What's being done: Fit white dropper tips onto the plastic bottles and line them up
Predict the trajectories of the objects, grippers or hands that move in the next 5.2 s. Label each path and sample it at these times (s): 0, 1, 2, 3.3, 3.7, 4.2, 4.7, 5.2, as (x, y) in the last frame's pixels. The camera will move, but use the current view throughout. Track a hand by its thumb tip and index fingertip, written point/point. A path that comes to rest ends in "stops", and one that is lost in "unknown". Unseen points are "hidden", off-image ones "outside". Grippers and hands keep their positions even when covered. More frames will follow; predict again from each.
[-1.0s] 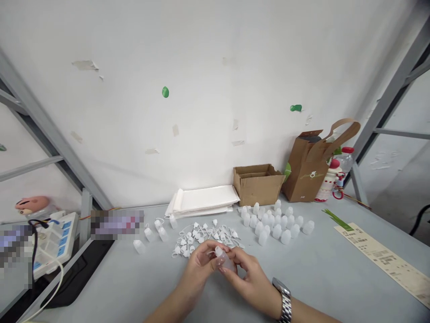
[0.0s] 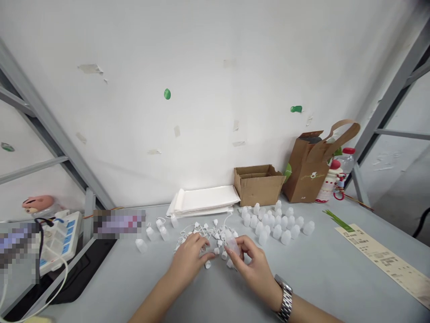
translucent plastic bottle: (231, 244) (229, 248) (227, 253) (224, 254) (224, 255) (223, 255) (223, 251) (225, 255)
white dropper tip: (227, 234) (225, 238) (217, 244) (215, 246) (214, 245) (214, 246) (214, 242) (218, 244)
left hand: (213, 250)/(211, 248) (217, 252)/(221, 246) (218, 243)/(214, 240) (217, 248)/(215, 238) (218, 247)/(214, 239) (218, 246)/(215, 239) (215, 241)/(211, 234) (217, 244)/(212, 237)
right hand: (228, 250)/(231, 253) (226, 252)/(228, 253) (225, 257)/(228, 255) (220, 259)/(228, 262) (221, 260)/(227, 262) (219, 258)/(226, 267) (219, 252)/(225, 257) (224, 242)/(223, 258)

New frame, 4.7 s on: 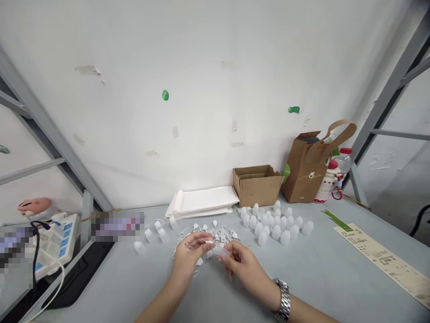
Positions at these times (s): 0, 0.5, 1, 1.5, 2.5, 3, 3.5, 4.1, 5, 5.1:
translucent plastic bottle: (222, 252) (224, 256) (218, 252) (219, 245) (221, 249) (218, 248) (200, 240) (122, 272) (124, 271) (122, 276)
white dropper tip: (212, 243) (217, 245) (212, 245) (213, 237) (211, 240) (209, 238) (201, 233) (126, 263) (132, 261) (129, 266)
left hand: (214, 242)/(209, 236) (216, 245)/(211, 239) (212, 241)/(209, 238) (221, 248)/(220, 251) (217, 244)/(216, 239) (214, 241)/(212, 241) (203, 239)/(201, 236) (129, 264)/(128, 265) (132, 261)/(132, 261) (135, 264)/(132, 261)
right hand: (218, 254)/(224, 259) (223, 244)/(222, 259) (223, 249)/(223, 265) (225, 246)/(224, 259) (223, 251)/(226, 253) (222, 257)/(216, 247) (225, 256)/(219, 243) (224, 264)/(217, 249) (223, 270)/(212, 258) (223, 269)/(212, 258)

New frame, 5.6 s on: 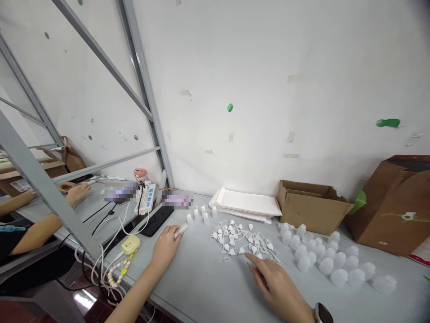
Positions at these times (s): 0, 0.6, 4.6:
left hand: (179, 232)/(181, 230) (178, 225)/(179, 219) (268, 304)/(265, 290)
right hand: (254, 268)/(243, 256) (252, 267)/(243, 256) (276, 290)/(272, 264)

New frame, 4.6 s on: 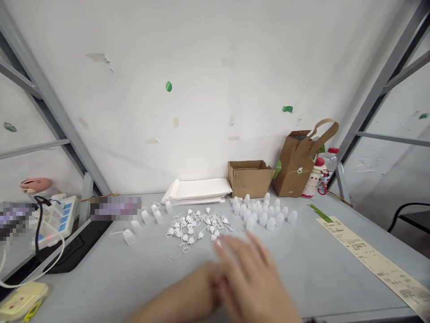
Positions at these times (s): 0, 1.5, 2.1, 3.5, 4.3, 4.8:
translucent plastic bottle: (250, 223) (242, 229) (232, 236) (217, 244) (218, 238) (217, 239)
left hand: (226, 272)/(224, 261) (200, 222)/(203, 219) (203, 230)/(209, 226) (200, 224)/(204, 224) (202, 224)/(203, 222) (199, 225)/(203, 228)
right hand: (230, 257)/(225, 236) (236, 224)/(236, 225) (234, 228)/(233, 230) (213, 246)/(207, 235) (215, 240)/(211, 232) (214, 242)/(210, 234)

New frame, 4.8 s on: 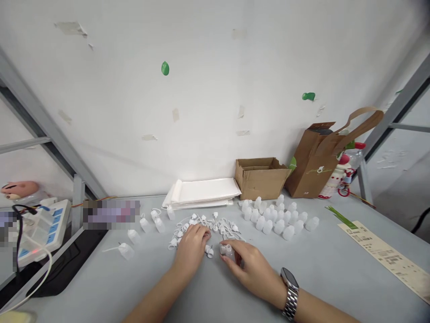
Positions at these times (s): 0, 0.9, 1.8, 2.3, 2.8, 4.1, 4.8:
translucent plastic bottle: (227, 251) (227, 248) (232, 237) (234, 234) (224, 251) (228, 247) (229, 247)
white dropper tip: (206, 234) (216, 238) (218, 235) (216, 236) (214, 237) (222, 237) (224, 238)
left hand: (206, 234)/(211, 237) (216, 231)/(220, 233) (221, 239)/(219, 235) (215, 256)/(218, 260) (210, 224)/(208, 225) (222, 239)/(224, 228) (225, 246)/(232, 230)
right hand: (226, 258)/(220, 248) (224, 252)/(220, 244) (230, 239)/(226, 236) (232, 237)/(229, 235) (221, 256)/(219, 257) (225, 252)/(222, 247) (225, 253)/(226, 252)

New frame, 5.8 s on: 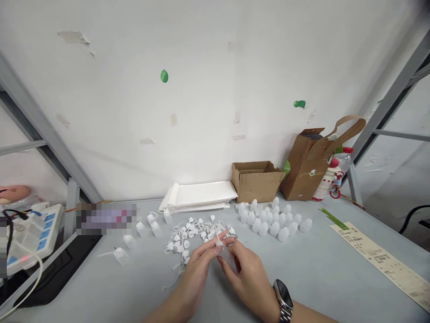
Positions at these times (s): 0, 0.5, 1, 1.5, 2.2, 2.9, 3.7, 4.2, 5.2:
translucent plastic bottle: (225, 254) (225, 253) (224, 252) (224, 251) (226, 251) (227, 253) (225, 252) (224, 257) (233, 231)
white dropper tip: (219, 243) (219, 242) (219, 241) (219, 240) (219, 239) (219, 242) (221, 239) (219, 244) (228, 221)
left hand: (220, 247)/(226, 233) (220, 248)/(228, 233) (216, 245)/(228, 232) (217, 242)/(225, 231) (223, 244)/(228, 233) (218, 246)/(228, 234) (216, 242)/(229, 236) (217, 242)/(226, 248) (215, 254)/(214, 245)
right hand: (223, 257)/(221, 255) (219, 256)/(225, 260) (216, 257)/(227, 261) (217, 256)/(225, 258) (221, 255)/(224, 255) (224, 254)/(224, 256) (219, 259)/(228, 257) (221, 266)/(220, 265) (234, 229)/(232, 240)

